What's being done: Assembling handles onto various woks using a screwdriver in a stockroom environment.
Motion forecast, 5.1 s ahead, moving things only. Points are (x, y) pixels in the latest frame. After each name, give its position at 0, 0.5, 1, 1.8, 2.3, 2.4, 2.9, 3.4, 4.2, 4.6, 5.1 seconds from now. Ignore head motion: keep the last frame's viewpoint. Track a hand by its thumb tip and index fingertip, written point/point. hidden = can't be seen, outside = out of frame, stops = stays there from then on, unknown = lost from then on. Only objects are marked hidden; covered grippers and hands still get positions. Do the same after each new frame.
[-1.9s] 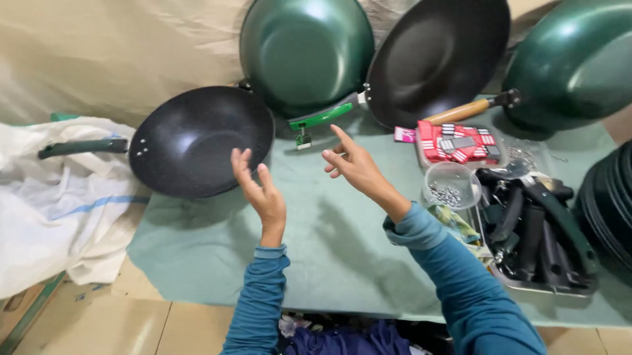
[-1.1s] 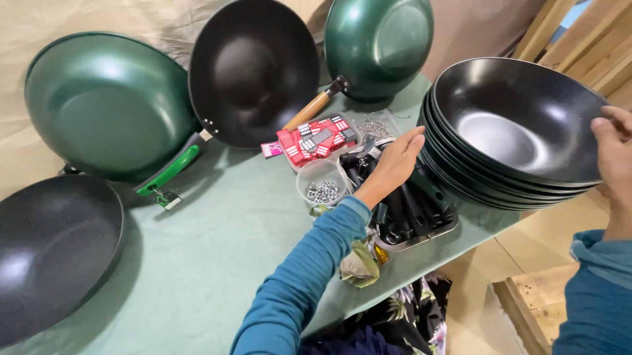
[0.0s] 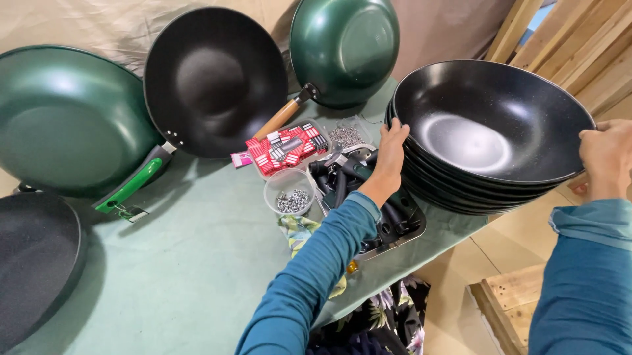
green wok with black interior, no handle: (494, 122) (503, 106) (457, 78) (313, 139) (233, 186) (225, 195) (191, 205) (173, 266) (157, 304) (193, 290) (197, 263)
left hand: (404, 125)/(392, 120) (389, 115)/(378, 119) (331, 119)/(335, 104) (241, 233)/(255, 218) (238, 271)/(249, 263) (250, 273)/(251, 279) (283, 273)/(284, 277) (281, 313)/(275, 294) (210, 346)/(207, 330) outside/(190, 343) (120, 322)/(136, 321)
right hand: (582, 135)/(579, 137) (604, 109)/(607, 104) (565, 65)/(566, 59) (384, 80)/(379, 78) (236, 121)/(227, 111) (222, 131)/(209, 124) (64, 235)/(72, 234) (49, 342)/(50, 326) (211, 233)/(211, 224) (277, 241)/(277, 252) (287, 259)/(286, 268)

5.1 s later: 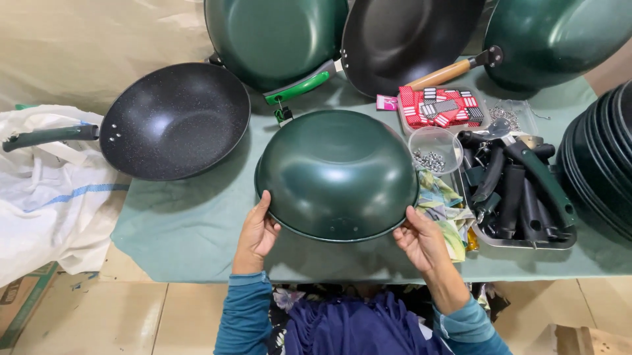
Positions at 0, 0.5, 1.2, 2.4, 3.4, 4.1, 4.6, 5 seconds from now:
green wok with black interior, no handle: (336, 176) (332, 161) (333, 155) (330, 155) (331, 156) (332, 161) stops
green and yellow patterned cloth: (442, 212) (442, 212) (436, 203) (410, 202) (383, 223) (344, 240) (331, 244) (333, 244)
left hand: (267, 194)/(278, 199) (311, 221)/(317, 221) (312, 214)/(319, 214) (311, 215)/(319, 213) (312, 215)/(319, 214) (314, 220)/(323, 225) (318, 223)/(325, 233) (323, 225)/(326, 229)
right hand: (409, 208)/(405, 215) (393, 198)/(391, 206) (428, 247)/(436, 214) (434, 201)/(427, 195) (381, 246)/(398, 218) (345, 243)/(351, 237) (337, 241)/(341, 238) (337, 239)/(342, 237)

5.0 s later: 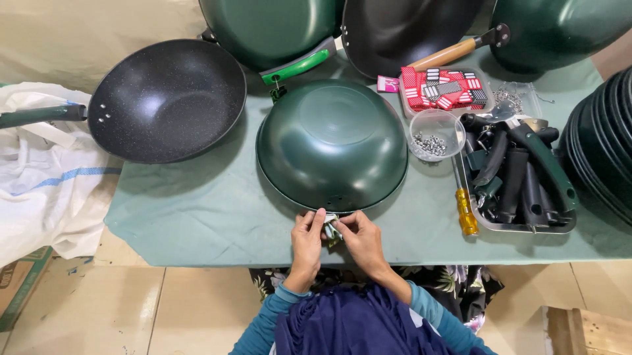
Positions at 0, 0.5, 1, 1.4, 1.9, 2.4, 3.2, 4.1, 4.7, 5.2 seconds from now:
dark wok handle with metal bracket: (544, 158) (544, 158) (544, 158) (544, 158) (544, 158) (533, 156) (422, 134) (330, 134) (324, 137) (329, 136)
left hand: (321, 209)/(325, 213) (319, 209)/(322, 211) (323, 209)/(318, 216) (333, 202)/(321, 217) (459, 189)/(461, 185) (520, 172)/(526, 160) (425, 125)/(415, 108) (335, 127)/(328, 129) (332, 129)/(321, 120) (332, 114)/(324, 99)
right hand: (336, 224)/(341, 222) (333, 221)/(337, 222) (336, 221)/(336, 220) (356, 214)/(353, 210) (475, 184)/(475, 178) (534, 174)/(550, 152) (433, 144)/(429, 124) (334, 140)/(343, 126) (329, 151)/(338, 130) (371, 142)/(375, 121)

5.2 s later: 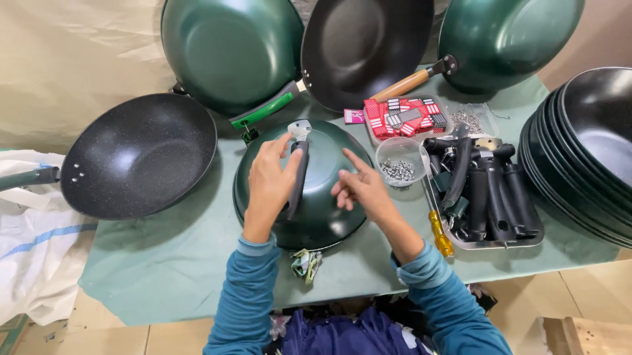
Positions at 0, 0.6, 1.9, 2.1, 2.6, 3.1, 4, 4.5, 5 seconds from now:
dark wok handle with metal bracket: (297, 173) (300, 162) (300, 162) (300, 162) (300, 162) (300, 162) (306, 164) (315, 180) (340, 217)
left hand: (296, 152)/(289, 138) (386, 165)/(386, 159) (379, 145)/(375, 144) (377, 145)/(374, 144) (392, 133)/(386, 127) (393, 132)/(389, 126) (301, 202)/(300, 188) (321, 221)/(311, 211) (291, 237)/(293, 237)
right hand: (341, 173)/(344, 151) (395, 156)/(394, 155) (393, 155)/(396, 157) (392, 153)/(396, 155) (403, 131)/(398, 129) (381, 133)/(380, 133) (319, 190)/(309, 171) (322, 199)/(333, 172) (362, 243)/(358, 211)

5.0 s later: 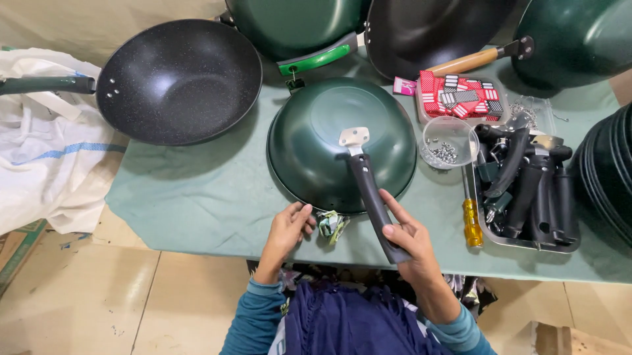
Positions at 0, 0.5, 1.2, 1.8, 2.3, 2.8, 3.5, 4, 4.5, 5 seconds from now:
green wok with black interior, no handle: (342, 146) (343, 135) (349, 134) (351, 135) stops
dark wok handle with metal bracket: (370, 197) (413, 239) (411, 249) (386, 253) (366, 258) (362, 257) stops
left hand: (309, 206)/(309, 206) (317, 195)/(316, 194) (343, 186)/(343, 204) (334, 181)/(351, 191) (355, 191)/(357, 196) (357, 192)/(357, 192) (356, 192)/(357, 193) (356, 192)/(357, 196) (356, 192)/(356, 200) (354, 194)/(358, 202)
right hand: (387, 228)/(387, 194) (435, 276)/(424, 231) (434, 283)/(420, 237) (395, 290)/(391, 240) (365, 296)/(374, 238) (362, 296)/(367, 246) (358, 294)/(346, 254) (356, 296)/(341, 256) (355, 296)/(338, 260) (356, 296)/(335, 262)

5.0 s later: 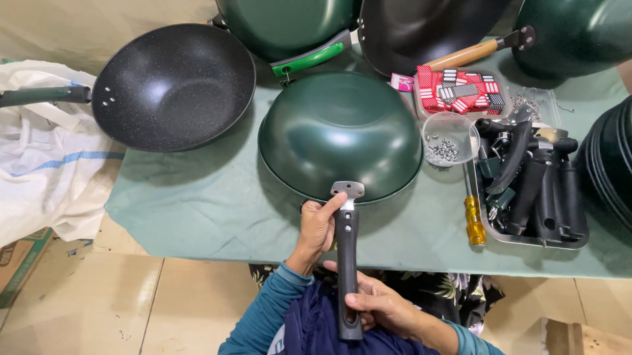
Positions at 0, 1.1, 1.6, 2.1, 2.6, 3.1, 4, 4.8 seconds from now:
left hand: (344, 195)/(348, 204) (345, 193)/(346, 199) (345, 193)/(347, 198) (344, 192)/(348, 194) (345, 186)/(342, 180) (339, 187)/(337, 180) (340, 187)/(338, 182) (337, 181)/(330, 171)
right hand: (345, 298)/(327, 264) (345, 298)/(327, 265) (345, 298)/(327, 264) (355, 291)/(333, 262) (408, 240)/(397, 203) (396, 231)/(392, 198) (364, 191)/(366, 190) (343, 183)/(345, 174)

